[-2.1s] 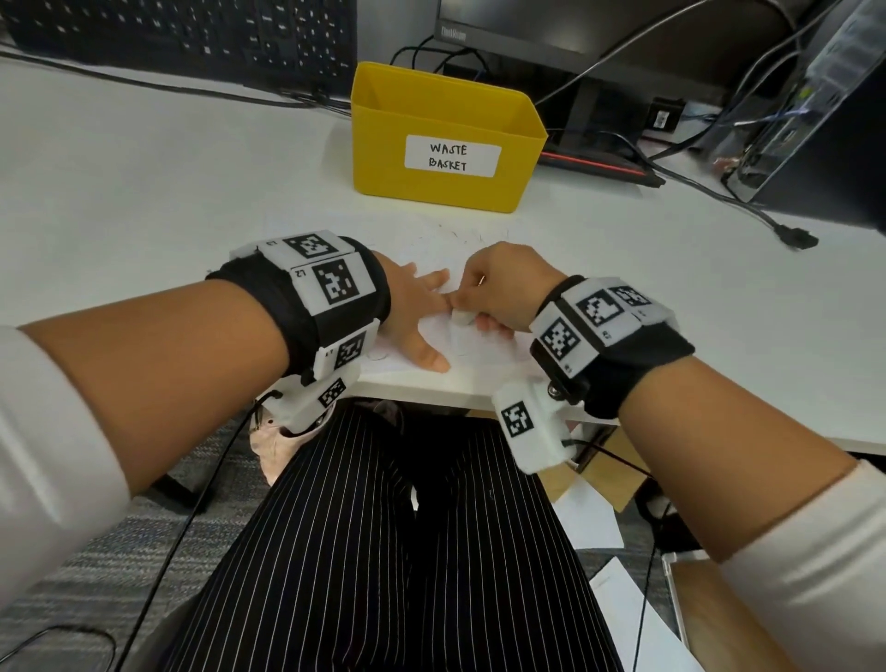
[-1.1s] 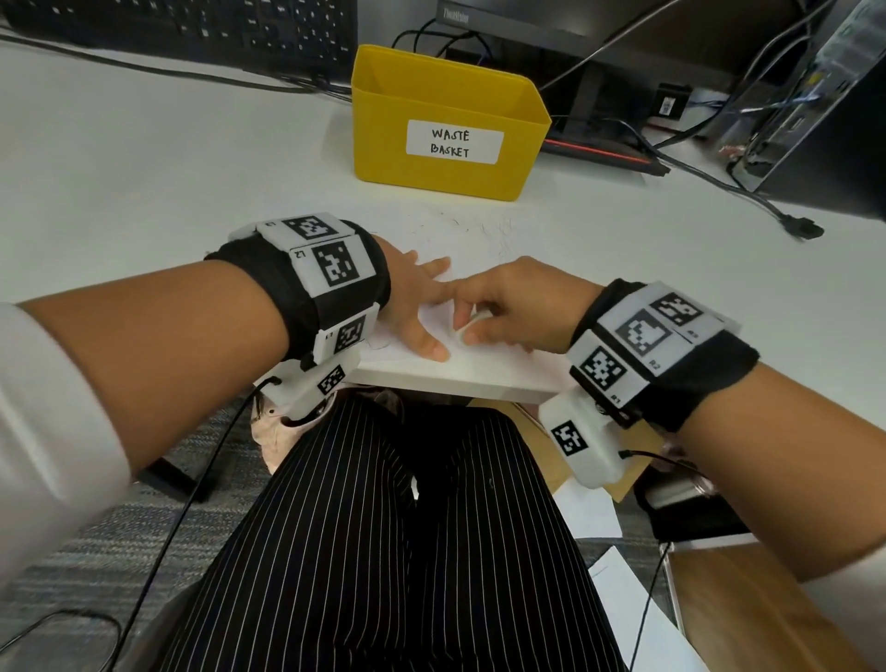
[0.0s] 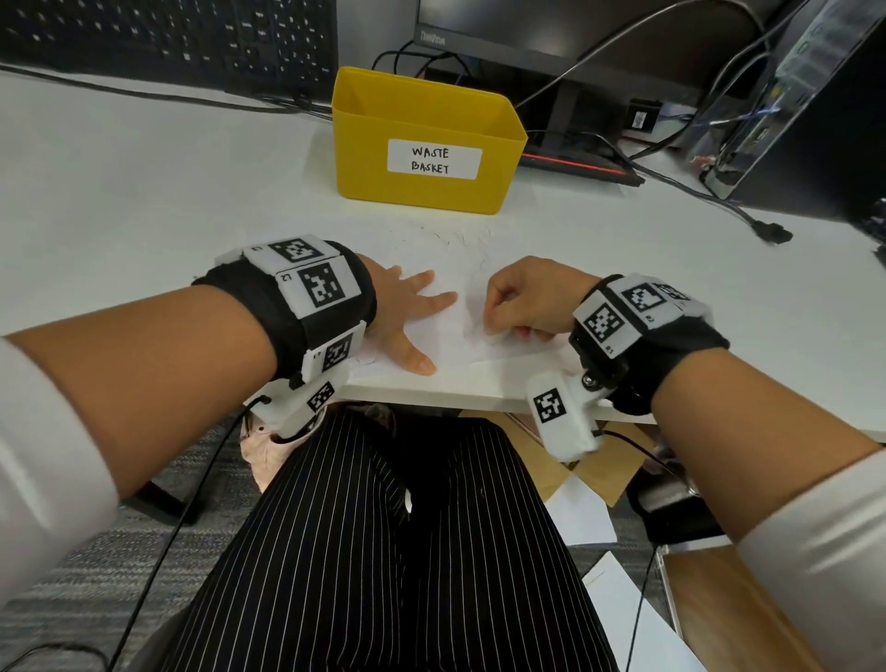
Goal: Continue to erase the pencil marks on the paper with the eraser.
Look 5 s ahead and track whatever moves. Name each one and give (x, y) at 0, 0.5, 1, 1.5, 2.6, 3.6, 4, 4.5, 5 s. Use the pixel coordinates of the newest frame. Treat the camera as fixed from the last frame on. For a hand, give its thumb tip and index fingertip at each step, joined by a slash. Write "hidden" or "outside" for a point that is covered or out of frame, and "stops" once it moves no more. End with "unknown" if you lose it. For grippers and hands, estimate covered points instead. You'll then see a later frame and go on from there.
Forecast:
small white eraser: (493, 333) (483, 305) (480, 315) (483, 314) (460, 329) (444, 332) stops
white paper sheet with pencil marks: (382, 296) (382, 296) (387, 287) (385, 274) (382, 295) stops
left hand: (429, 373)/(453, 291) (432, 358)/(460, 306) (441, 347)/(462, 304) (434, 356)/(454, 306) (434, 368)/(455, 308) stops
right hand: (486, 327)/(493, 326) (469, 312)/(469, 310) (465, 317)/(465, 326) (467, 321)/(468, 328) (455, 327)/(460, 328) (445, 323)/(451, 325) (451, 324)/(452, 320) (453, 316)/(455, 317) (447, 324)/(455, 320)

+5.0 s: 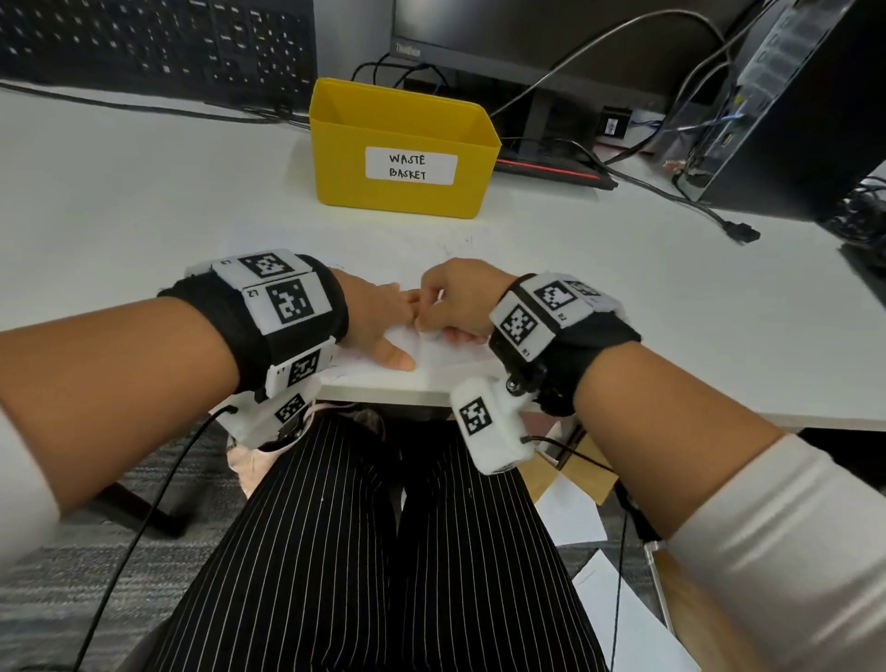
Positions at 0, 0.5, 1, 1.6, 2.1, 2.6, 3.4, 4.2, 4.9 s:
small white eraser: (428, 333) (426, 325) (465, 306) (445, 315) (442, 311) (443, 312) (474, 301) (505, 290) (455, 283)
white paper sheet with pencil marks: (357, 296) (357, 296) (357, 296) (357, 296) (357, 296) (357, 296) (357, 296) (375, 298) (365, 303)
left hand: (414, 363)/(434, 310) (424, 368)/(438, 309) (417, 362)/(427, 292) (414, 368)/(431, 297) (412, 367)/(431, 296) (413, 368)/(432, 296) (412, 364)/(433, 294) (457, 355)/(451, 273) (452, 353)/(428, 258)
right hand: (425, 324)/(433, 320) (422, 315)/(434, 311) (455, 311)/(460, 307) (440, 313)/(443, 316) (434, 301)/(446, 306) (437, 309)/(440, 312) (464, 310)/(466, 312) (504, 292)/(505, 291) (450, 284)/(449, 287)

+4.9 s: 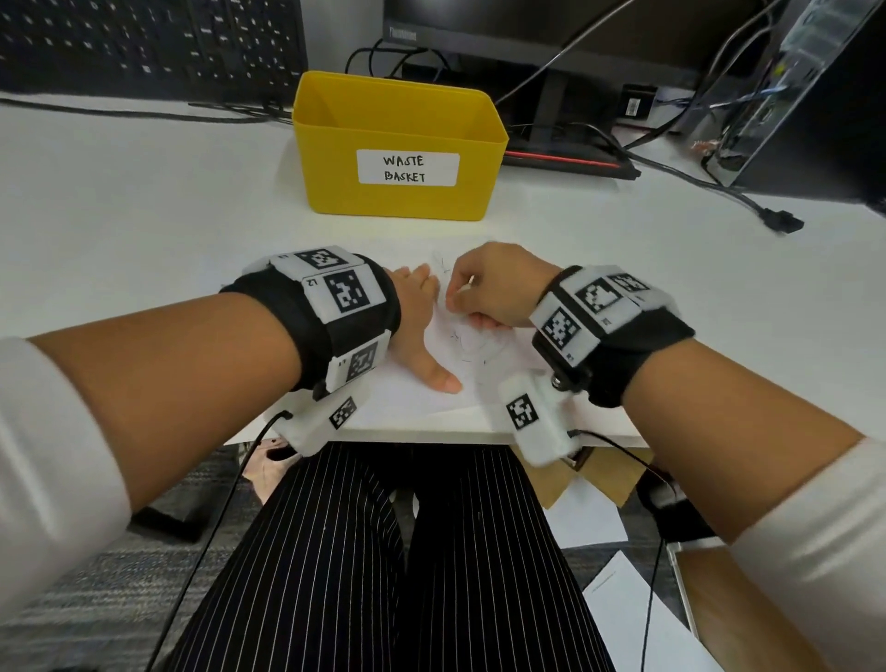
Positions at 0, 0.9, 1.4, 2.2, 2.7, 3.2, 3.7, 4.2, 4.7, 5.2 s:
small white eraser: (458, 301) (444, 293) (443, 289) (457, 324) (462, 348) (465, 349) (463, 309) (473, 306) (464, 278) (467, 275)
white paper sheet with pencil marks: (363, 327) (363, 327) (363, 327) (363, 327) (363, 327) (363, 327) (355, 306) (345, 297) stops
left hand: (456, 381)/(429, 271) (453, 381)/(433, 269) (450, 377)/(440, 268) (449, 381)/(428, 270) (447, 383)/(427, 270) (446, 381)/(428, 268) (439, 347)/(435, 296) (418, 365)/(451, 283) (421, 366)/(451, 273) (418, 369)/(449, 272)
right hand: (453, 301)/(452, 306) (439, 287)/(443, 297) (442, 282)/(447, 288) (452, 317)/(456, 325) (458, 342)/(462, 347) (463, 341)/(468, 350) (456, 301)/(468, 308) (469, 327)/(465, 310) (454, 283)/(454, 264) (454, 286)/(463, 269)

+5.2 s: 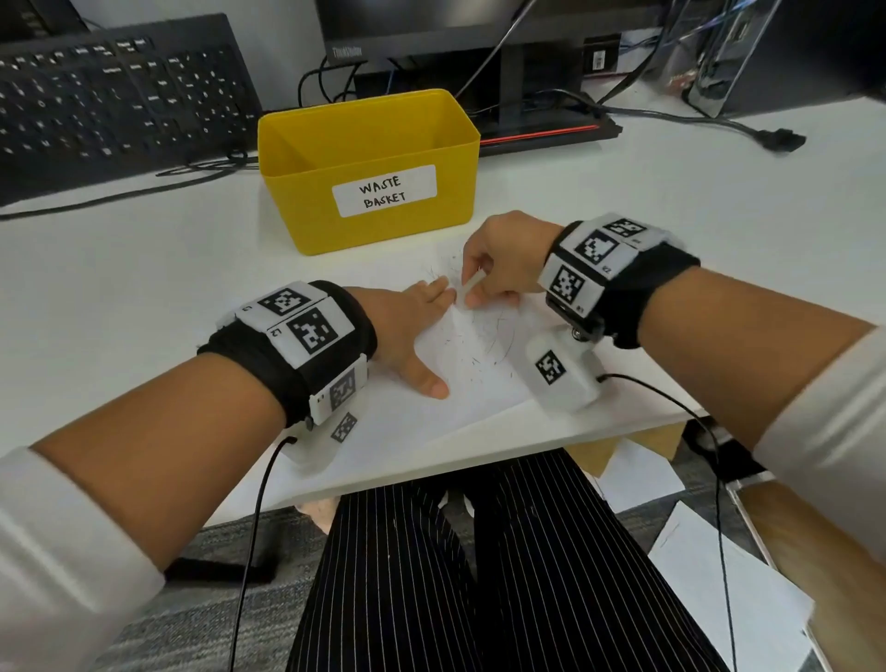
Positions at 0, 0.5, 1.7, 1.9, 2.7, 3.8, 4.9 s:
small white eraser: (471, 285) (470, 286) (502, 338) (481, 289) (490, 322) (501, 324) (510, 289)
left hand: (445, 394)/(451, 285) (442, 398)/(451, 287) (438, 399)/(448, 281) (441, 401)/(456, 286) (440, 400)/(463, 287) (439, 399)/(466, 290) (469, 377)/(472, 289)
right hand: (460, 300)/(464, 279) (463, 298)/(462, 275) (497, 348)/(491, 331) (475, 299)/(473, 281) (485, 333)/(484, 318) (493, 337)/(494, 317) (504, 300)/(502, 292)

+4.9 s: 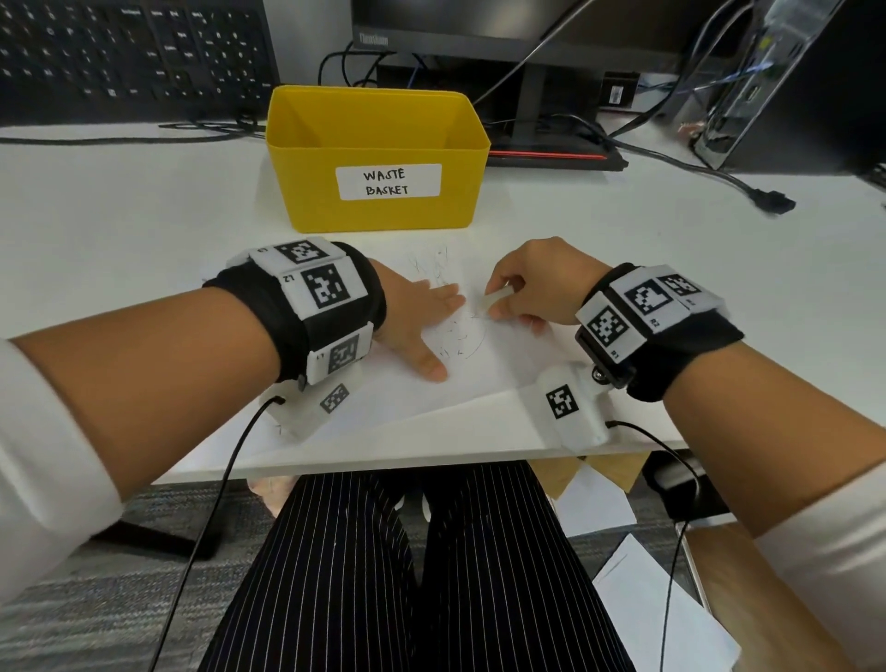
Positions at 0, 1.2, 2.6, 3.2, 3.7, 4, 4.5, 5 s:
small white eraser: (496, 298) (479, 314) (492, 298) (492, 318) (481, 332) (475, 334) (467, 339) (469, 342)
right hand: (488, 307)/(488, 299) (473, 320)/(484, 313) (484, 305)/(486, 283) (489, 327)/(485, 309) (473, 337)/(476, 325) (466, 330)/(476, 328) (453, 335)/(458, 334) (459, 349)/(470, 343)

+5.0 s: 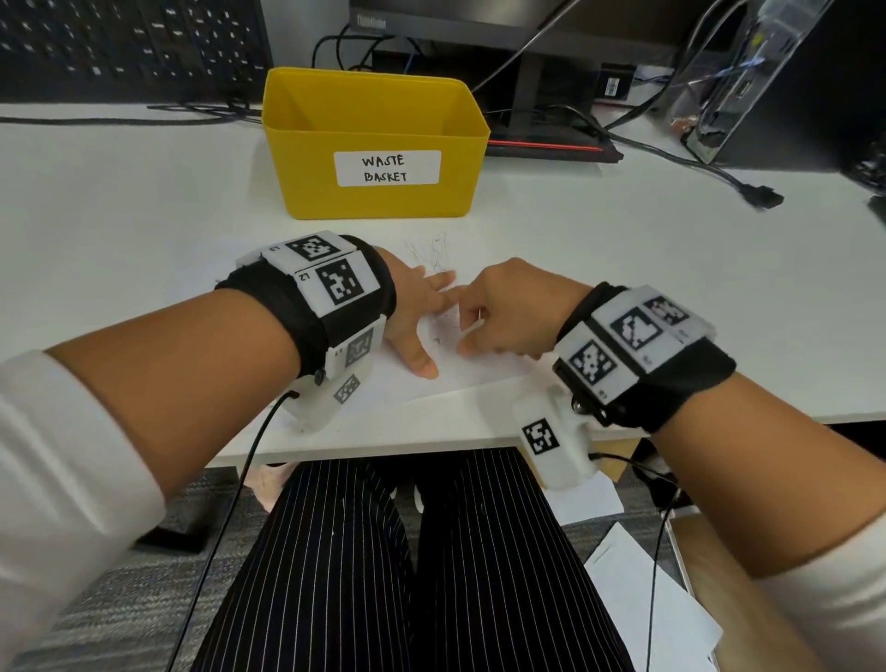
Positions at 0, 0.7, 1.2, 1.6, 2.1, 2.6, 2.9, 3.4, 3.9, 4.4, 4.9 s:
small white eraser: (469, 330) (481, 324) (475, 283) (466, 323) (470, 338) (493, 283) (489, 286) (479, 299) (477, 289) (476, 286) (469, 259)
left hand: (431, 375)/(462, 291) (432, 376)/(463, 284) (430, 375)/(450, 268) (426, 386)/(462, 288) (423, 388)/(459, 280) (429, 378)/(447, 278) (462, 351)/(459, 271) (460, 359)/(455, 274) (458, 357)/(455, 274) (458, 357)/(448, 269) (446, 342)/(434, 264)
right hand: (459, 336)/(469, 331) (473, 334)/(476, 319) (471, 295)/(468, 287) (467, 329)/(461, 320) (470, 350)/(461, 341) (487, 290)/(485, 282) (478, 296)/(480, 291) (474, 312)/(475, 308) (470, 300)/(472, 298) (469, 297)/(470, 291) (461, 271)/(467, 274)

